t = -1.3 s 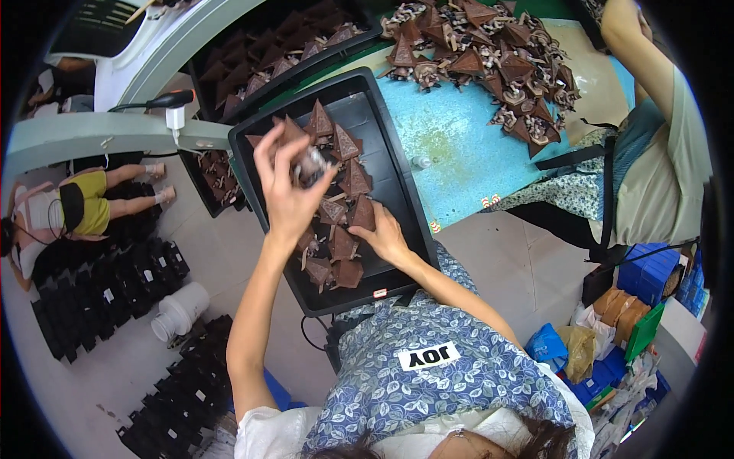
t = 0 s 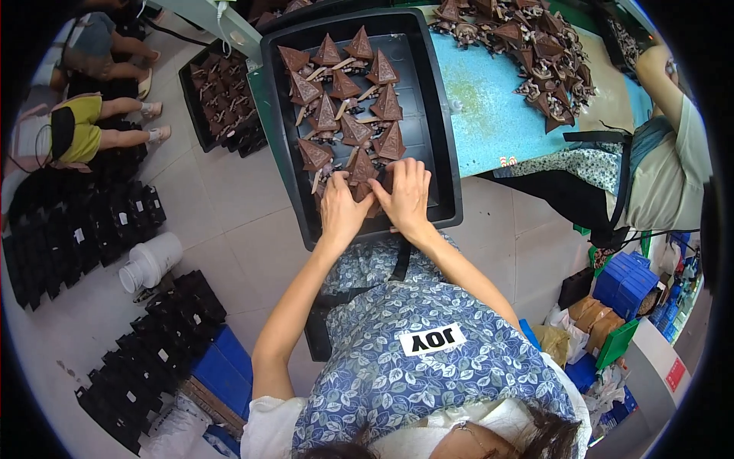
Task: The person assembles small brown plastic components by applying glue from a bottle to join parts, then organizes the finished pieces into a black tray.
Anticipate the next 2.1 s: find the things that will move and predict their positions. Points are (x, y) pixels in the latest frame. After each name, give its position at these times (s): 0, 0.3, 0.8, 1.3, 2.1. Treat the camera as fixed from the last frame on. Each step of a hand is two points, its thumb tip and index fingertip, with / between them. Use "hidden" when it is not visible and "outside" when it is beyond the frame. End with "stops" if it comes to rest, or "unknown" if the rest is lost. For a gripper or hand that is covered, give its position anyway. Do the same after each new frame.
brown pyramid-shaped plastic piece: (392, 181) (393, 183) (394, 185) (395, 188) (394, 149)
left hand: (370, 191)/(345, 175) (372, 199)/(350, 187) (380, 199)/(362, 191) (347, 203)/(337, 183) (385, 182)/(362, 172)
right hand: (372, 181)/(391, 171) (358, 159)/(375, 157) (364, 155)/(378, 149) (397, 166)/(401, 153) (385, 156)/(390, 140)

